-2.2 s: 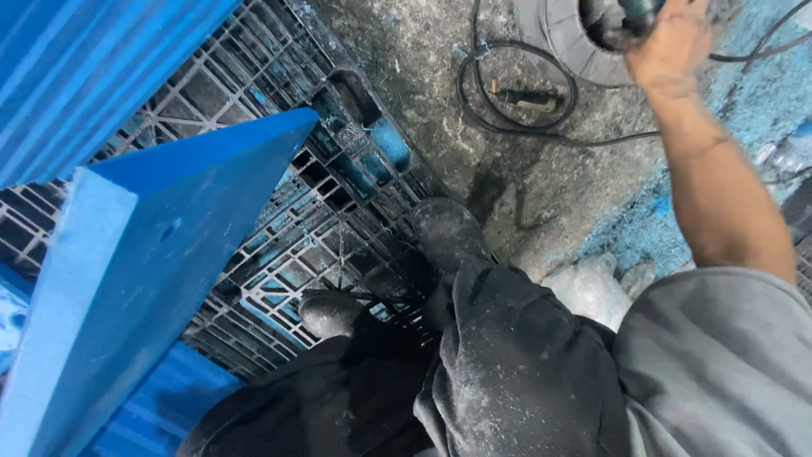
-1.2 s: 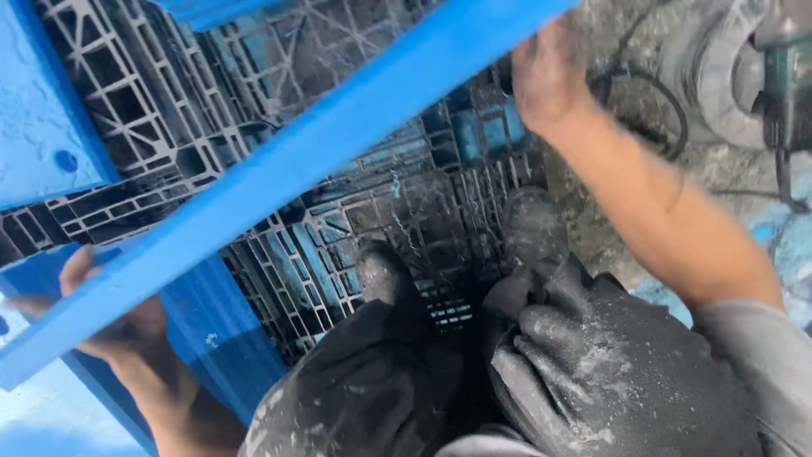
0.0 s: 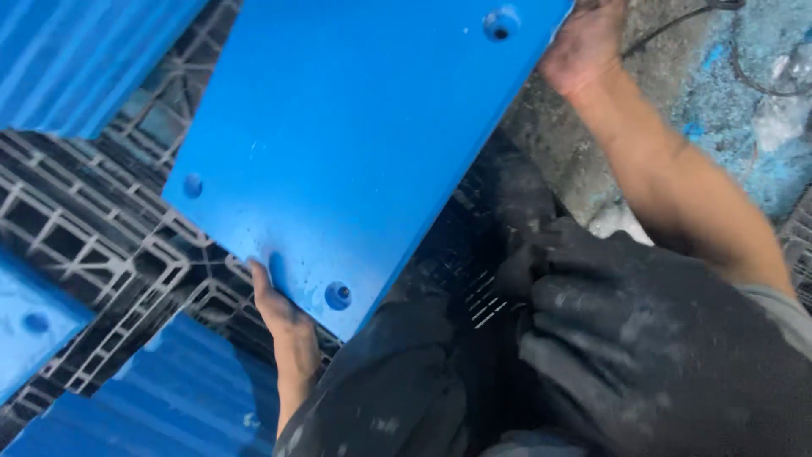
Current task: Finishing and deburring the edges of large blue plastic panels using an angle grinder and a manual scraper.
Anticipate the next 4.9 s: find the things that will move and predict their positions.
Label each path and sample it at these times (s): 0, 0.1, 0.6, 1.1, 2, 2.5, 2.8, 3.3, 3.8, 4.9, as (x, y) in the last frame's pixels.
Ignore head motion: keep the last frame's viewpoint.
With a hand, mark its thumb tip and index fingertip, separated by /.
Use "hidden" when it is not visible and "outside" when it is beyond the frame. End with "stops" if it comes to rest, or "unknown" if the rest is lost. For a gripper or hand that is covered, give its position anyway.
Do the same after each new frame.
blue plastic panel with four holes: (362, 121) (364, 129) (335, 135) (336, 160) (335, 184) (317, 171) (316, 174) (320, 170) stops
manual deburring scraper: hidden hidden hidden hidden (596, 93) (530, 135) (512, 137) (534, 119) (543, 116) (539, 114)
left hand: (260, 252)/(277, 230) (283, 264)/(304, 246) (270, 261)/(283, 246) (282, 270)/(284, 271) (351, 286)/(299, 269) (344, 288)/(281, 294) stops
right hand: outside (583, 19)/(541, 33) (573, 60)/(568, 50) unknown

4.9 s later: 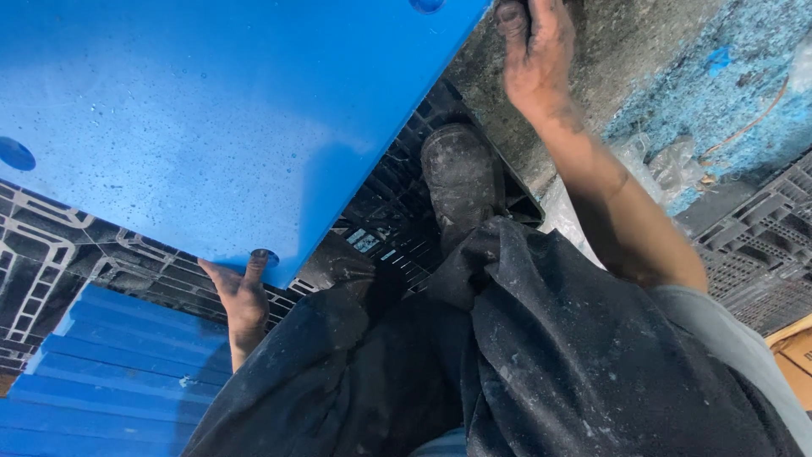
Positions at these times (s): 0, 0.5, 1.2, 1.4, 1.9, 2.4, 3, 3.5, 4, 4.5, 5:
blue plastic panel with four holes: (222, 95) (219, 88) (221, 93) (221, 95) (222, 92) (220, 91) (204, 105) (226, 186) (251, 81) (313, 37) (323, 55)
manual deburring scraper: (520, 15) (473, 64) (522, 17) (524, 16) (521, 17) (458, 80) (482, 51) (552, 1) outside (561, 86) (574, 99)
left hand: (262, 255)/(205, 251) (263, 256)/(203, 255) (265, 253)/(205, 251) (265, 254)/(207, 248) (266, 254)/(208, 254) (266, 254)/(205, 254) (269, 255)/(207, 250) (235, 336)/(177, 288) (253, 304)/(242, 274) (286, 288)/(269, 261) (271, 282)/(265, 252)
right hand: (503, 9)/outside (460, 61)/(464, 41) (499, 7)/outside (501, 4)/outside (497, 4)/outside (443, 82)/(446, 62) (508, 5)/outside outside outside (554, 29)/(542, 26) (573, 45)/(560, 45)

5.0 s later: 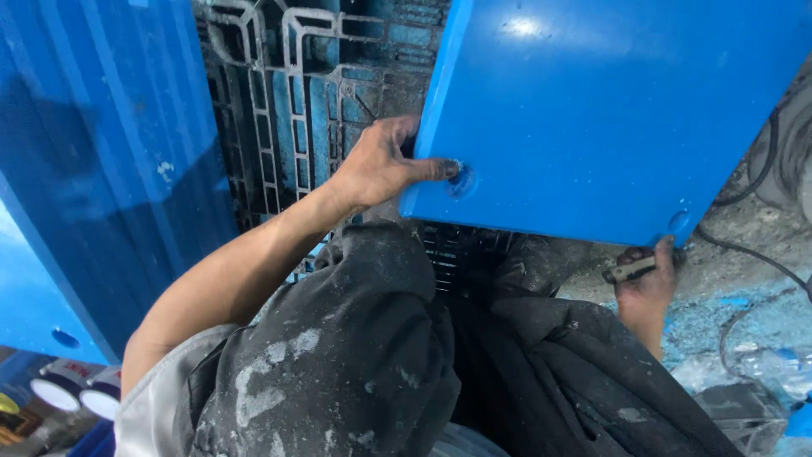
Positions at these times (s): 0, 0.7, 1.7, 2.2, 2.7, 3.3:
blue plastic panel with four holes: (603, 95) (630, 102) (554, 99) (608, 99) (644, 118) (679, 97)
manual deburring scraper: (638, 267) (661, 260) (792, 136) outside outside outside
left hand: (449, 174)/(444, 150) (452, 193)/(439, 178) (377, 84)/(349, 54) outside (319, 199)/(235, 132) (415, 189)/(446, 156)
right hand: (672, 238)/(658, 232) (708, 240)/(703, 225) (769, 130)/(757, 139) outside outside outside

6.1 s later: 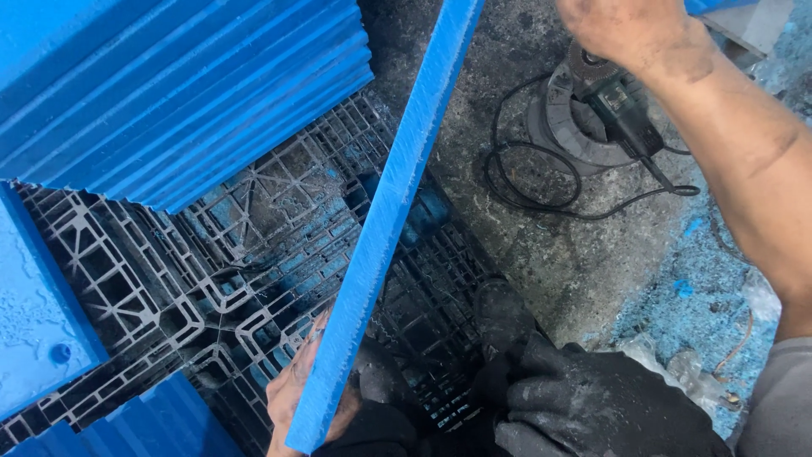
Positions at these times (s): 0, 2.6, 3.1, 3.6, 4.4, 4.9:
blue plastic panel with four holes: (393, 209) (396, 204) (402, 202) (373, 211) (411, 229) (465, 196)
manual deburring scraper: hidden hidden hidden (546, 32) (622, 202) (618, 364)
left hand: (304, 356)/(328, 323) (362, 371)/(333, 328) (362, 370)/(334, 323) (362, 340)/(331, 314) (172, 264)/(110, 249) unknown

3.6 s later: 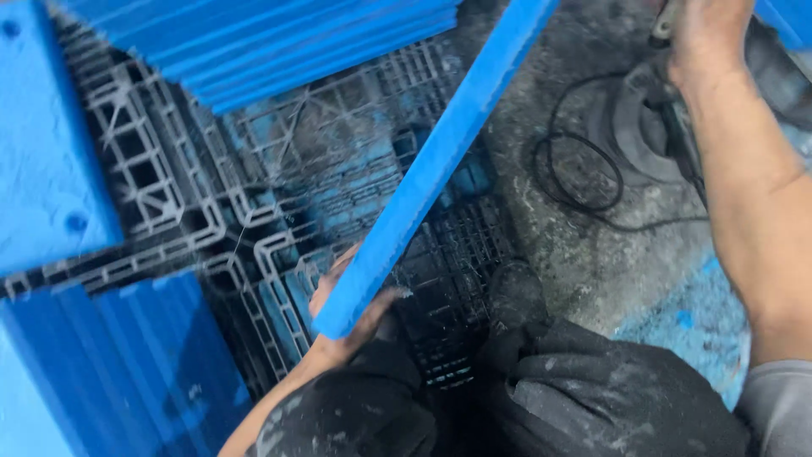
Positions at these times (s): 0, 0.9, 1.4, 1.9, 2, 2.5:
blue plastic panel with four holes: (438, 159) (472, 189) (516, 174) (506, 209) (479, 199) (548, 175)
manual deburring scraper: (667, 22) (680, 222) (622, 374) (607, 376) (596, 374) (665, 322)
left hand: (391, 284)/(367, 251) (230, 153)/(171, 119) unknown
right hand: (669, 5)/outside (679, 181)/(691, 174) (639, 342)/(656, 320) (574, 389)/(597, 357) (574, 372)/(587, 342) (645, 340)/(632, 296)

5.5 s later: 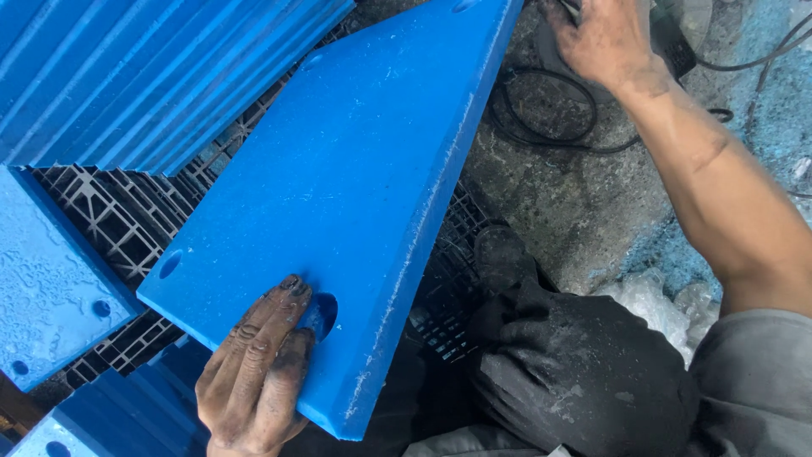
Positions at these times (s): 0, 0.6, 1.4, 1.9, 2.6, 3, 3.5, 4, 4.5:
blue plastic panel with four holes: (349, 209) (341, 209) (308, 214) (296, 218) (307, 227) (288, 247) (279, 248) (306, 220) (332, 218)
manual deburring scraper: hidden (536, 63) (508, 157) (483, 241) (473, 360) (624, 313) (472, 226) (480, 79) (438, 97)
left hand: (319, 337)/(306, 339) (326, 321)/(316, 334) (335, 297)/(334, 301) (338, 298)/(338, 291) (347, 295)/(342, 286) (337, 318)/(332, 303) (345, 324)/(339, 320) (324, 412)/(309, 419) (294, 375)/(261, 358)

